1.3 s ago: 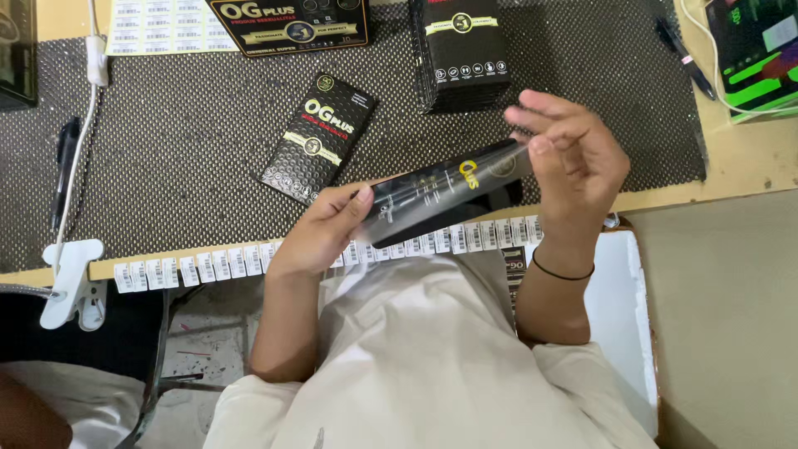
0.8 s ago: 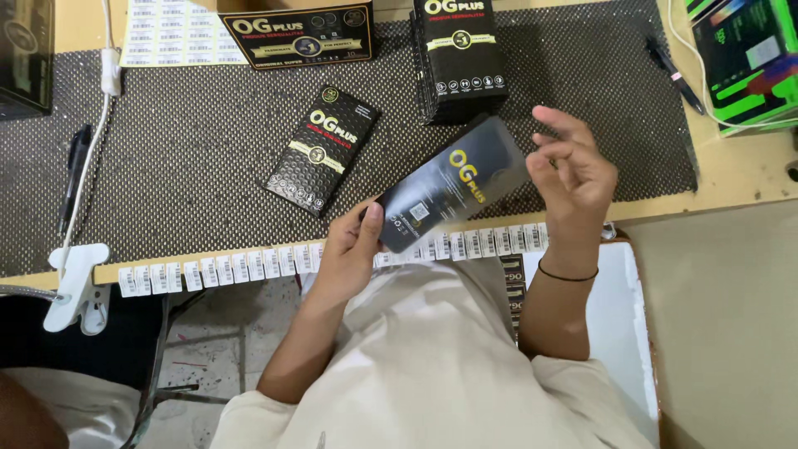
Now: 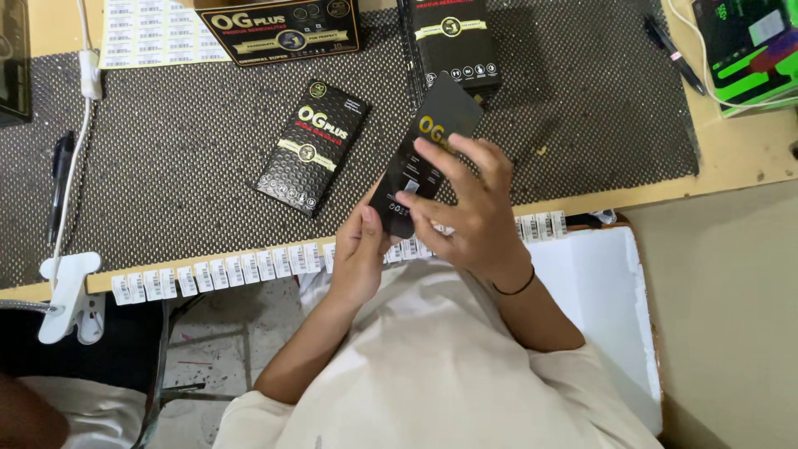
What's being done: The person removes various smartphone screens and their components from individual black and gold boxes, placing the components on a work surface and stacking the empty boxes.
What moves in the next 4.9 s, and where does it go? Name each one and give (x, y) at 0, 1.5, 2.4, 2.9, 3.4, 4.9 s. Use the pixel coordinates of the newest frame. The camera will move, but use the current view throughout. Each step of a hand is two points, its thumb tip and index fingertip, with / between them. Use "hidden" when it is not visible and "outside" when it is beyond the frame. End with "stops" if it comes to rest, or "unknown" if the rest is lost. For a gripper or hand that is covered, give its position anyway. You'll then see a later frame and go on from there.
phone screen with OG Plus film: (426, 160) (392, 135) (369, 130) (396, 137) (429, 153) (397, 187)
left hand: (365, 204)/(390, 172) (356, 207)/(367, 174) (347, 204)/(351, 168) (360, 207)/(368, 174) (388, 204)/(385, 168) (360, 178)/(377, 206)
right hand: (415, 207)/(398, 205) (410, 188)/(395, 180) (407, 200)/(393, 171) (443, 160)/(421, 156) (436, 178)/(431, 185) (415, 206)/(411, 219)

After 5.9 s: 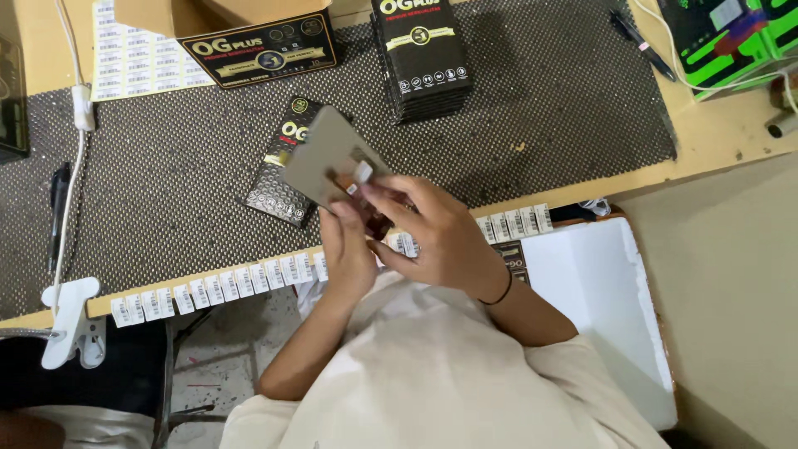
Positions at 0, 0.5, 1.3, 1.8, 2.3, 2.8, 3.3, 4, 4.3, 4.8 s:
phone screen with OG Plus film: (343, 172) (366, 168) (405, 189) (401, 186) (423, 196) (466, 134) (499, 119) (506, 113) (493, 115) (421, 125)
black and gold OG Plus bubble sleeve: (279, 168) (279, 168) (279, 168) (279, 168) (279, 168) (326, 163) (373, 201) (380, 196) (370, 197) (367, 173)
left hand: (333, 204)/(342, 169) (408, 212)/(347, 150) (431, 235)/(403, 177) (428, 232)/(400, 180) (418, 239)/(402, 177) (361, 202)/(280, 133) (388, 239)/(351, 166) (383, 229)/(359, 167) (396, 224)/(351, 155) (392, 197)/(348, 138)
right hand: (369, 238)/(361, 192) (553, 232)/(548, 215) (442, 252)/(461, 224) (411, 170)/(446, 136) (435, 183)/(434, 162) (490, 134)/(548, 91) (531, 126)/(599, 109) (537, 127)/(609, 104) (524, 127)/(595, 103) (419, 172)/(439, 126)

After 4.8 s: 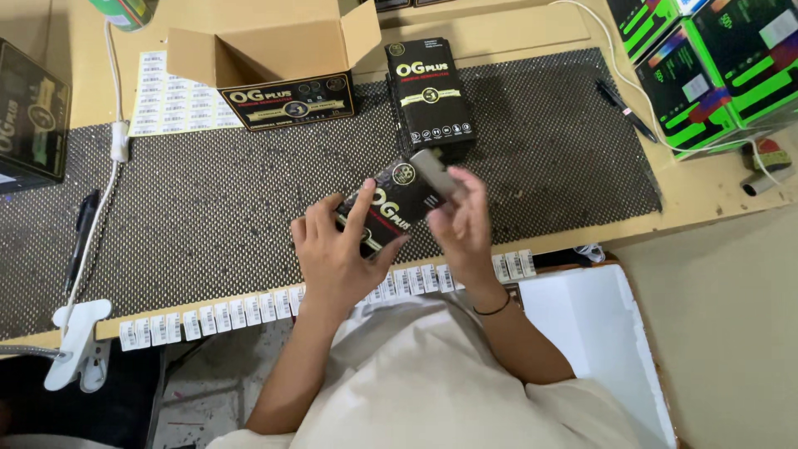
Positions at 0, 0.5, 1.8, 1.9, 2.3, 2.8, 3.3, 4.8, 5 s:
phone screen with OG Plus film: (433, 172) hidden hidden hidden hidden (475, 172) (443, 237) (408, 170) (420, 155)
black and gold OG Plus bubble sleeve: (384, 212) (304, 118) hidden hidden hidden hidden hidden hidden hidden
black and gold OG Plus bubble sleeve: (429, 91) (429, 91) (395, 128) (405, 201) (382, 247) (362, 219) (328, 212) stops
phone screen with OG Plus film: hidden hidden hidden hidden hidden (475, 172) (443, 237) (408, 170) (420, 155)
left hand: (404, 235)/(369, 181) (259, 137)/(262, 120) (364, 145)/(375, 119) (368, 211)/(388, 182) (421, 272)/(379, 200) (389, 248)/(375, 186) (424, 275)/(421, 234) (425, 264)/(421, 257) (408, 251)/(432, 267)
right hand: (430, 213)/(448, 174) (415, 215)/(449, 164) (475, 179)/(493, 143) (474, 184)/(495, 135) (438, 221)/(434, 220) (530, 148)/(515, 159) (462, 241)/(453, 223) (407, 204)/(431, 128) (420, 182)/(434, 114)

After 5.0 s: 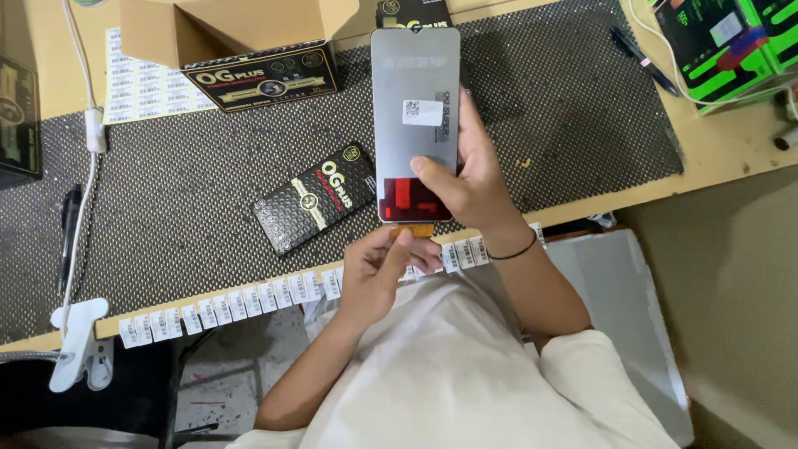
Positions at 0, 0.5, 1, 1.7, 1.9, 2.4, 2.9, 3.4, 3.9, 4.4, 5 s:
phone screen with OG Plus film: (415, 126) (422, 75) (420, 65) (397, 113) (388, 157) (373, 206) (394, 166) (393, 178) (386, 162) (404, 171) (373, 203)
phone screen with OG Plus film: (415, 126) (422, 75) (420, 65) (397, 113) (388, 157) (373, 206) (394, 166) (393, 178) (386, 162) (404, 171) (373, 203)
left hand: (408, 233)/(435, 248) (417, 276)/(402, 249) (435, 289)/(440, 276) (426, 253)/(417, 241) (400, 238)/(421, 254) (390, 237)/(386, 226) (354, 219)/(373, 194) (368, 237)/(355, 207) (382, 234)/(363, 214) (391, 261)/(363, 218) (352, 277)/(317, 212)
right hand: (417, 156)/(429, 77) (420, 96)/(432, 17) (416, 88)/(417, 20) (402, 140)/(398, 73) (397, 180)/(391, 101) (392, 178)/(374, 230) (404, 183)/(417, 126) (467, 144)/(471, 134) (487, 271)/(489, 263) (527, 169)/(527, 168) (495, 228)/(489, 221)

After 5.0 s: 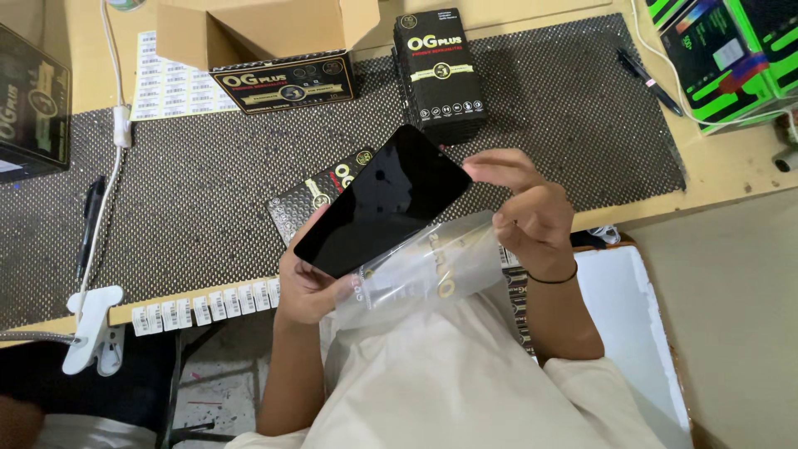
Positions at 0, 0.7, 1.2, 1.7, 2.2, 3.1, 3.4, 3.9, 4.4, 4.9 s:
phone screen with OG Plus film: (383, 203) (418, 211) (445, 223) (438, 203) (430, 218) (437, 197) (423, 185) (430, 166) (432, 185) (418, 157)
phone screen with OG Plus film: (383, 203) (418, 211) (445, 223) (438, 203) (430, 218) (437, 197) (423, 185) (430, 166) (432, 185) (418, 157)
left hand: (358, 276)/(328, 212) (382, 250)/(387, 228) (386, 221)/(395, 225) (390, 196)/(397, 215) (352, 204)/(364, 220) (368, 219)/(387, 203) (356, 214)/(380, 199) (370, 214)/(390, 195) (382, 219)/(396, 196) (369, 218)/(384, 188)
right hand: (499, 230)/(494, 224) (487, 180)/(497, 184) (509, 150)/(515, 160) (515, 120)/(520, 132) (509, 152)/(518, 164) (520, 183)/(524, 188) (544, 140)/(550, 149) (393, 239)/(388, 239) (480, 147)/(474, 146) (420, 225)/(415, 195)

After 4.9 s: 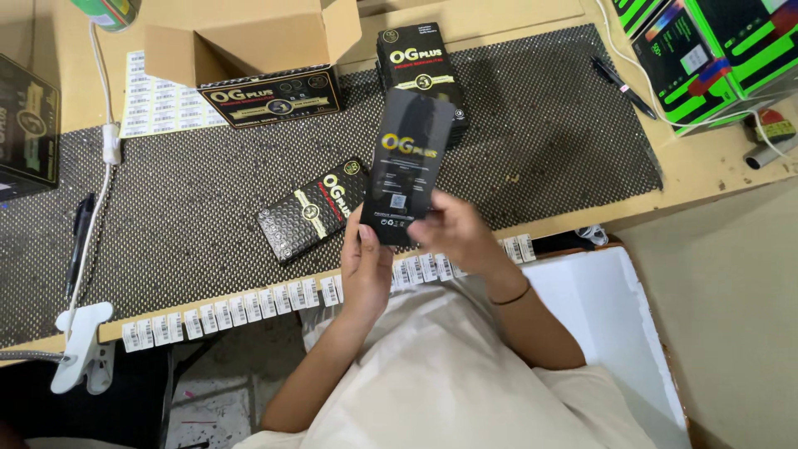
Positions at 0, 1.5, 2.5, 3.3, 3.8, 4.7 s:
phone screen with OG Plus film: (407, 167) (395, 177) (397, 183) (393, 197) (381, 211) (378, 218)
phone screen with OG Plus film: (407, 167) (395, 177) (397, 183) (393, 197) (381, 211) (378, 218)
left hand: (360, 227)/(374, 197) (355, 239)/(356, 209) (357, 243)/(359, 215) (388, 215)/(387, 221) (400, 224)/(387, 225) (339, 205)/(353, 244)
right hand: (411, 232)/(405, 203) (395, 203)/(390, 201) (444, 169)/(412, 185) (404, 215)/(408, 229) (393, 225)/(396, 239) (402, 230)/(399, 234)

